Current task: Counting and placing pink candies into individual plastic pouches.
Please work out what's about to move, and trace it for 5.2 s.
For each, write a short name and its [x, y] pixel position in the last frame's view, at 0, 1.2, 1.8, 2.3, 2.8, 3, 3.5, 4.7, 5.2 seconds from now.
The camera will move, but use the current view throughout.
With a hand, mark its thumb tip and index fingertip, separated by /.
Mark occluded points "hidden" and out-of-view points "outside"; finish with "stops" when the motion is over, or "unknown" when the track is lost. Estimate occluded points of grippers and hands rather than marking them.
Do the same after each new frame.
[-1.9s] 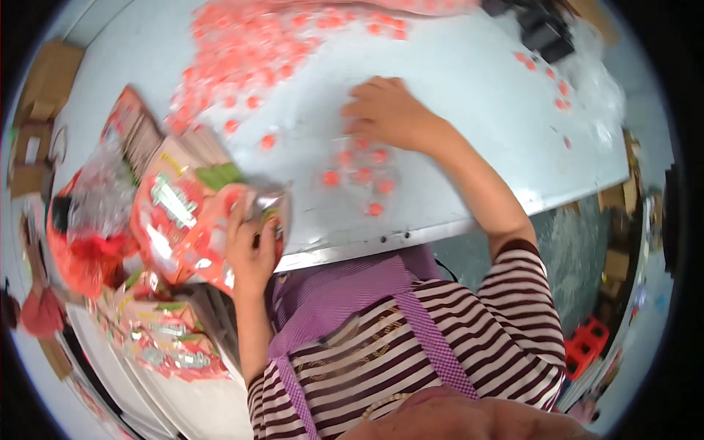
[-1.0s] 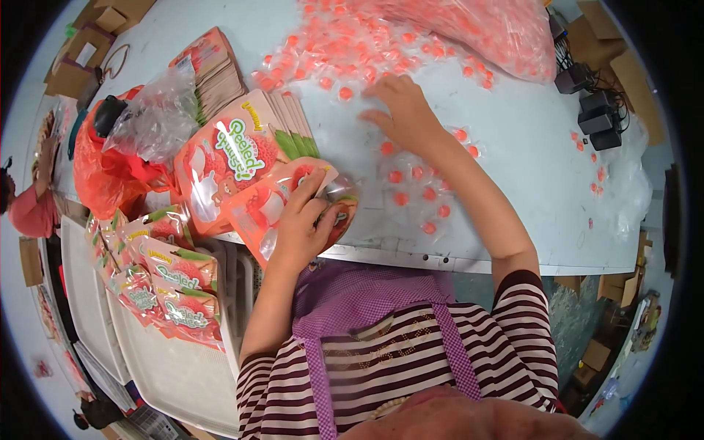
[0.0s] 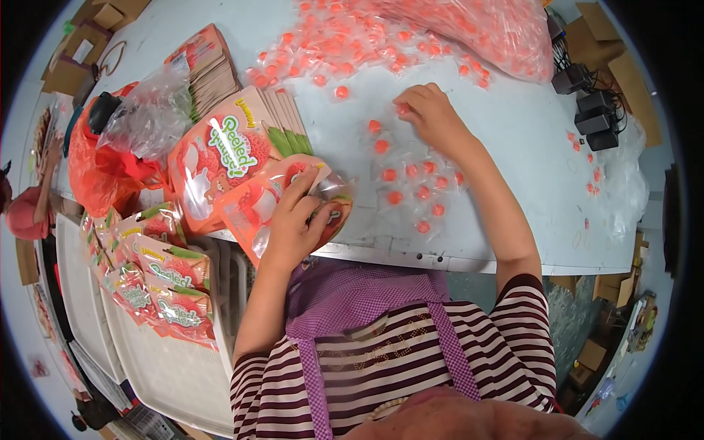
pink printed candy pouch: [279, 206] [285, 202] [284, 206] [305, 202] [363, 199] [365, 195] [358, 192] [362, 213] [378, 201]
handful of wrapped pink candies: [407, 192] [404, 183] [403, 191] [416, 187] [444, 162] [438, 159] [421, 179] hidden hidden
left hand: [329, 208]/[318, 204] [329, 210]/[325, 202] [325, 210]/[322, 203] [360, 205]/[357, 194] [403, 203]/[406, 190] [406, 196]/[404, 186] [399, 188]/[400, 179] [389, 194]/[394, 194] [382, 178]/[385, 173]
right hand: [406, 117]/[400, 103] [396, 217]/[385, 165] [389, 234]/[372, 182] [403, 187]/[412, 181] [455, 121]/[453, 122] [439, 137]/[440, 133] [420, 170]/[419, 167] [404, 268]/[402, 213] [429, 223]/[426, 175]

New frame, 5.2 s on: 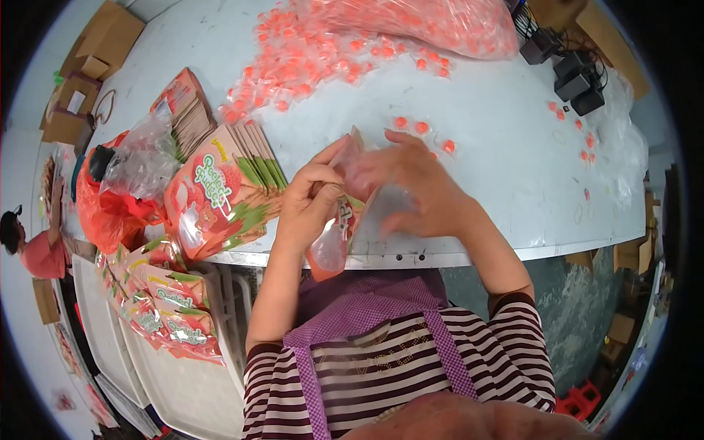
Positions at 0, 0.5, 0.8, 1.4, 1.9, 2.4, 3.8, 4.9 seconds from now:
pink printed candy pouch: [339, 209] [338, 212] [334, 207] [372, 190] [372, 181] [358, 197] [334, 230] [326, 240]
handful of wrapped pink candies: [424, 137] [416, 159] [407, 167] [460, 156] [425, 138] hidden hidden hidden
left hand: [341, 187]/[341, 182] [326, 204]/[325, 198] [317, 205]/[313, 206] [376, 207]/[377, 197] [398, 195]/[400, 182] [384, 205]/[381, 200] [288, 247]/[278, 241] [303, 266]/[284, 241]
right hand: [383, 222]/[375, 176] [405, 171]/[404, 123] [408, 198]/[394, 153] [467, 136]/[448, 139] [455, 121]/[433, 102] [390, 248]/[385, 190] [391, 197]/[394, 187] [376, 229]/[378, 211]

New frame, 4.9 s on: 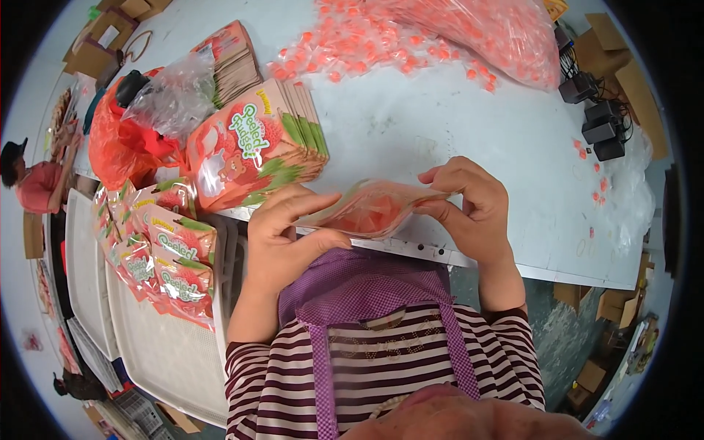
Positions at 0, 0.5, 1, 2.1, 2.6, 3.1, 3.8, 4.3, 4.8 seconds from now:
pink printed candy pouch: [371, 210] [369, 216] [358, 243] [381, 269] [365, 260] [284, 254] [163, 292] [166, 303] [164, 305]
pink printed candy pouch: [241, 144] [241, 144] [241, 144] [241, 144] [241, 144] [241, 144] [241, 144] [250, 138] [260, 221]
left hand: [343, 232]/[328, 202] [351, 237]/[335, 212] [348, 251]/[339, 234] [375, 276]/[372, 270] [339, 273]/[334, 261] [244, 287]/[237, 263] [170, 312]/[155, 307] [163, 300]/[144, 300] [308, 254]/[288, 237]
right hand: [418, 210]/[426, 193] [410, 211]/[419, 200] [419, 233]/[435, 191] [411, 265]/[404, 263] [411, 251]/[404, 238] [370, 252]/[373, 213] [319, 147]/[318, 110] [303, 118]/[315, 111] [304, 246]/[315, 235]

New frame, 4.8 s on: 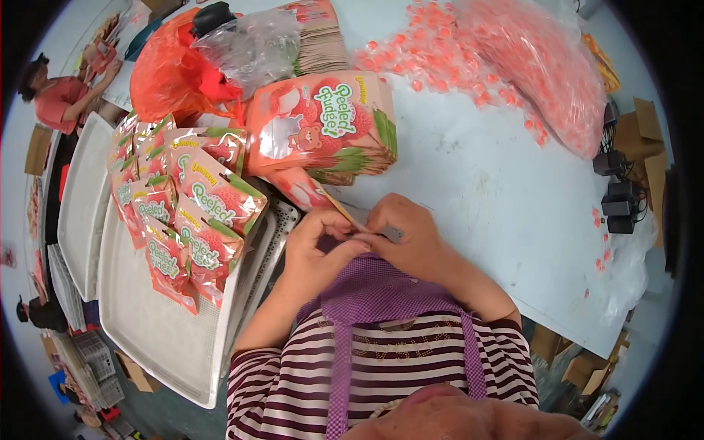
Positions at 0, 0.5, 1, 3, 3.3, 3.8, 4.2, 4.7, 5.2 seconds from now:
pink printed candy pouch: [319, 200] [353, 233] [363, 210] [358, 179] stops
left hand: [360, 246]/[345, 224] [367, 253]/[359, 252] [366, 261]/[382, 239] [382, 168]/[375, 164] [389, 168]/[381, 165] stops
right hand: [361, 237]/[375, 230] [383, 253]/[402, 241] [407, 227]/[407, 211] [495, 217]/[503, 200] [508, 206]/[514, 191] [512, 171]/[509, 159] [522, 178]/[523, 165] [509, 160]/[509, 153] [498, 183]/[500, 170]

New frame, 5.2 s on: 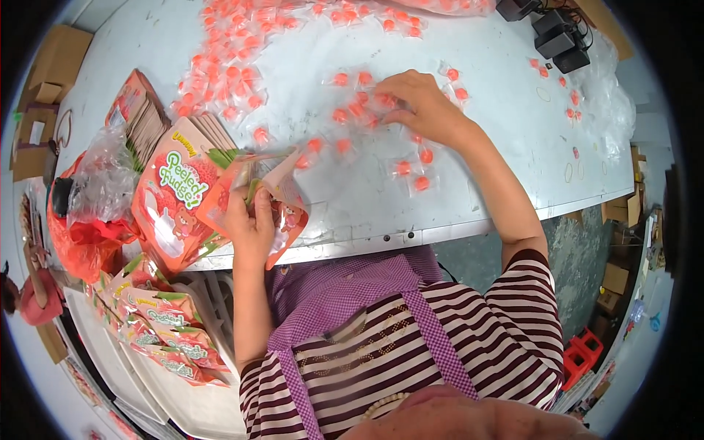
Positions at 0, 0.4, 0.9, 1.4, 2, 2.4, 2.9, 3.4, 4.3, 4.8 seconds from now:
pink printed candy pouch: [255, 206] [256, 207] [254, 206] [255, 207] [256, 207] [257, 206] [257, 205] [262, 216] [338, 187] [340, 189]
handful of wrapped pink candies: hidden hidden hidden hidden [417, 158] [417, 158] [414, 143] [405, 150] [438, 139] [438, 147]
left hand: [260, 192]/[254, 188] [260, 191]/[255, 188] [261, 191]/[257, 191] [263, 190]/[256, 192] [265, 189]/[257, 191] [263, 202]/[243, 193] [264, 209]/[249, 198] [272, 221]/[264, 213] [370, 192]/[375, 186] [378, 195]/[383, 190]
right hand: [392, 110]/[384, 95] [423, 110]/[413, 94] [390, 133]/[374, 113] [387, 104]/[381, 83] [383, 117]/[376, 101] [372, 170]/[360, 150] [402, 149]/[389, 108] [397, 179]/[395, 148] [439, 132]/[442, 138] [434, 131]/[430, 143]

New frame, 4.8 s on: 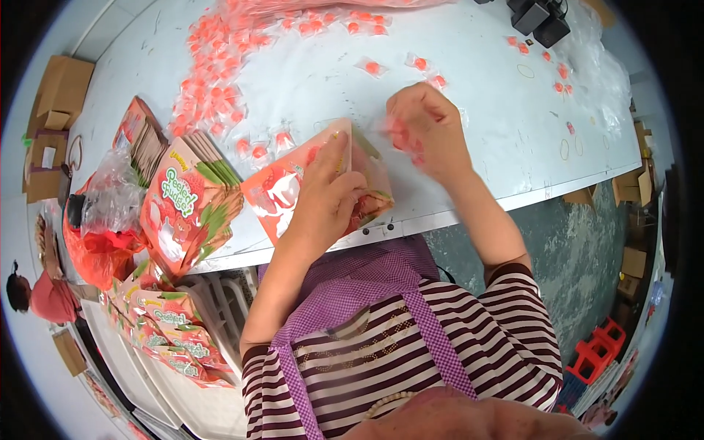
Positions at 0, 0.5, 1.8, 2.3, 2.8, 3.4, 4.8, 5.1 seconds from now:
pink printed candy pouch: [317, 187] [315, 193] [317, 193] [324, 190] [324, 190] [327, 195] [319, 207] [320, 211]
handful of wrapped pink candies: [403, 134] [353, 152] hidden hidden hidden hidden hidden hidden
handful of wrapped pink candies: [447, 128] [447, 128] [437, 136] [402, 154] [371, 162] [363, 179] hidden hidden
handful of wrapped pink candies: [418, 71] [418, 71] [418, 71] [418, 71] [418, 71] [418, 71] [346, 165] [327, 186]
left hand: [355, 190]/[358, 184] [349, 186]/[349, 183] [310, 204]/[302, 198] [327, 202]/[331, 202] [351, 191]/[354, 187] [347, 196]/[344, 198] [337, 195]/[339, 190] [338, 201]/[341, 200]
right hand: [392, 118]/[392, 131] [358, 151]/[359, 150] [414, 179]/[421, 120] [393, 158]/[397, 144] [388, 140]/[376, 138] [392, 196]/[360, 178] [342, 185]/[341, 156] [339, 183]/[328, 150]

